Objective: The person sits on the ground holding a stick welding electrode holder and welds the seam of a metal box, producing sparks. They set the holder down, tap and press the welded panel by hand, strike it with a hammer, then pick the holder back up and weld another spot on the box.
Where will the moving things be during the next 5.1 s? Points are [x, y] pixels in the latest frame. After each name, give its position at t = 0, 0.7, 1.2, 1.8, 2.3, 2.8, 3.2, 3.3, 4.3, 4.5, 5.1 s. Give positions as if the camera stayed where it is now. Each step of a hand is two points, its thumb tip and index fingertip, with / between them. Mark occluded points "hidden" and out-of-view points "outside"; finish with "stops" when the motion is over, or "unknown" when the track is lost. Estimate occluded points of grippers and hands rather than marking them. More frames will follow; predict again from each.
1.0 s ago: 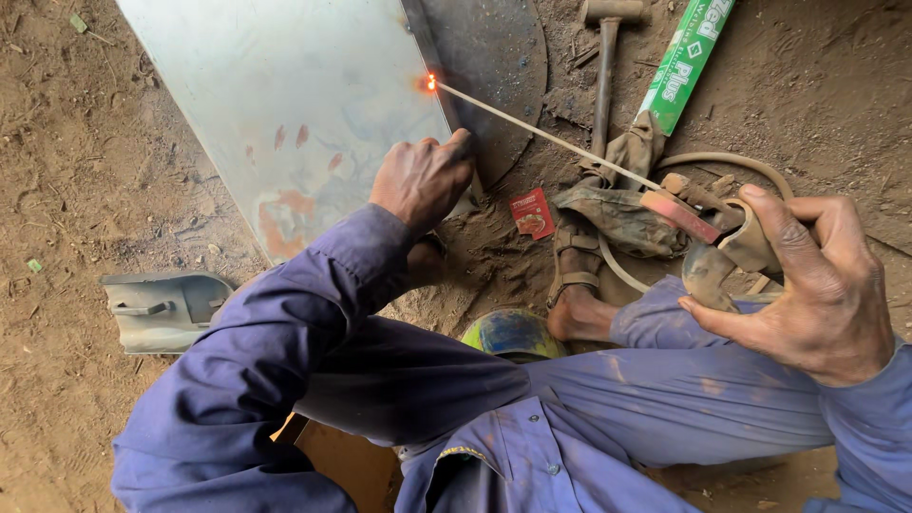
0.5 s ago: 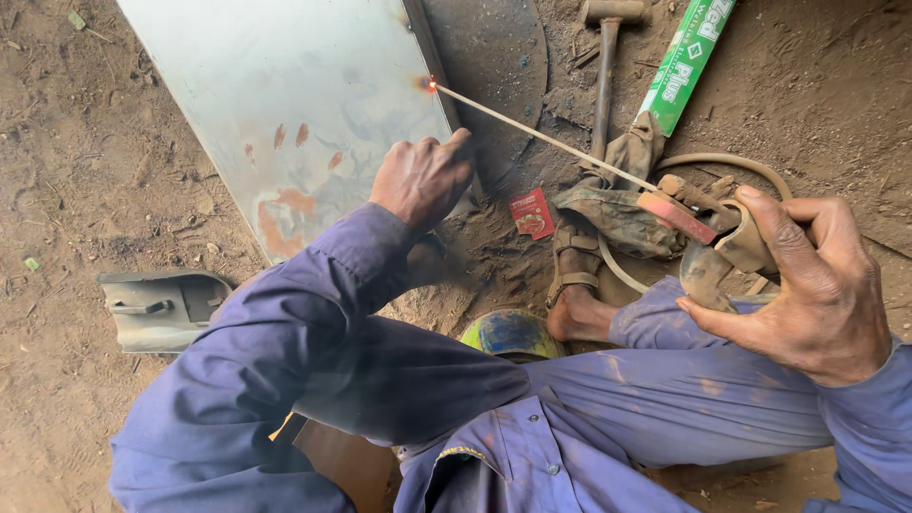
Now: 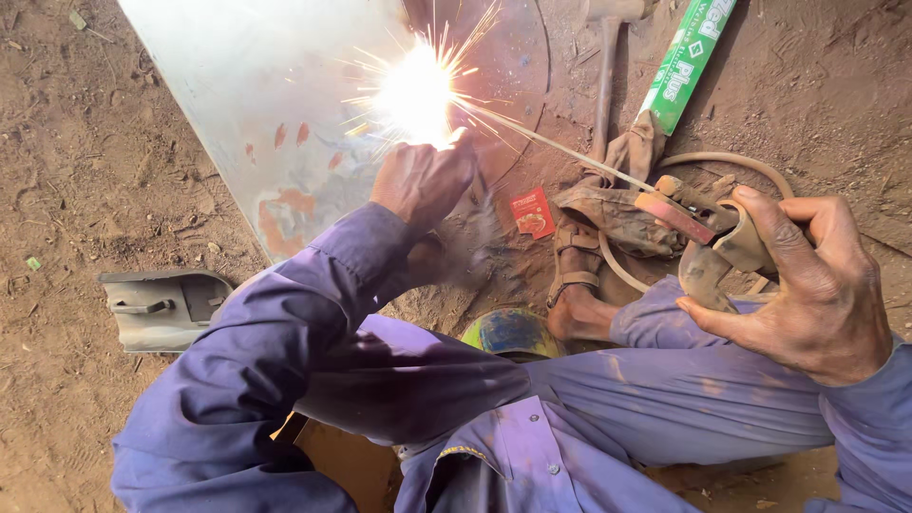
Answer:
welding electrode holder with rod: [715, 234] [892, 219] outside [703, 435] hidden hidden hidden hidden hidden hidden hidden
metal hammer: [607, 68] [607, 68] [607, 68] [607, 68] [607, 68] [609, 65] [621, 57] [649, 26] [624, 84] [543, 117] [607, 87]
left hand: [451, 172]/[448, 158] [456, 161]/[450, 160] [454, 156]/[450, 156] [434, 197]/[452, 126] [348, 184]/[311, 104] [382, 203]/[321, 119] [383, 200]/[325, 118] [385, 194]/[332, 123] [386, 190]/[383, 144] stops
right hand: [695, 306]/[745, 194] [808, 225]/[861, 171] outside/[911, 244] [735, 409]/[732, 413] [699, 199]/[719, 185] [589, 134]/[623, 106] [602, 93]/[612, 95] [628, 48]/[629, 55] [588, 113]/[585, 93] [519, 133]/[529, 121] [550, 122]/[564, 105]

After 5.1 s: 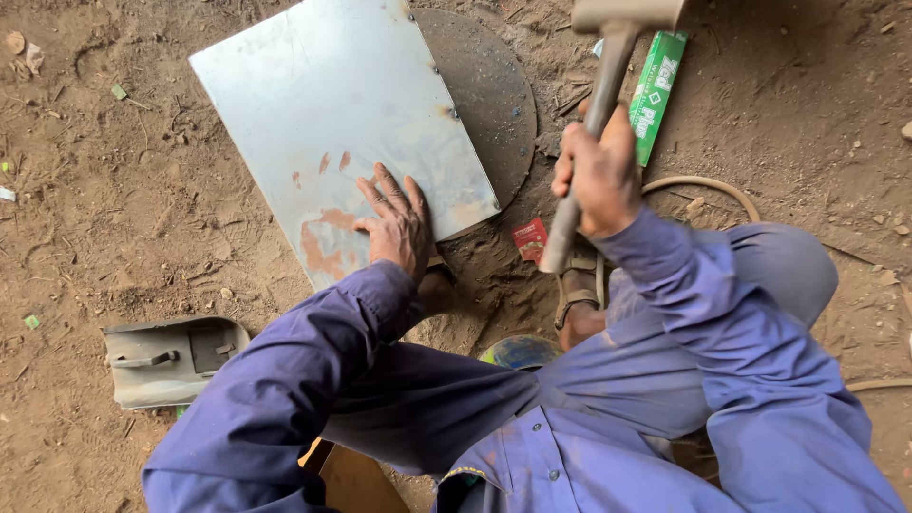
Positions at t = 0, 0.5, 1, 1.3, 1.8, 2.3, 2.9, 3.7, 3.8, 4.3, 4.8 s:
metal hammer: [600, 111] [545, 171] [530, 191] [568, 191] [572, 194] [551, 220] [555, 218] [563, 58] [537, 36] [457, 22] [429, 17]
left hand: [406, 218]/[405, 175] [407, 216]/[405, 171] [401, 213]/[404, 171] [404, 216]/[404, 173] [404, 215]/[409, 170] [399, 218]/[411, 173] [400, 219]/[410, 173] [406, 218]/[417, 173] [407, 220]/[417, 173] [422, 240]/[416, 179] [401, 218]/[410, 172]
right hand: [562, 134]/[570, 122] [532, 191]/[534, 176] [522, 220]/[526, 207] [537, 221]/[550, 212] [552, 206]/[554, 195] [536, 237]/[539, 227] [538, 247]/[542, 229] [533, 71]/[537, 61] [515, 44]/[517, 36] [437, 20]/outside [414, 22]/[419, 14]

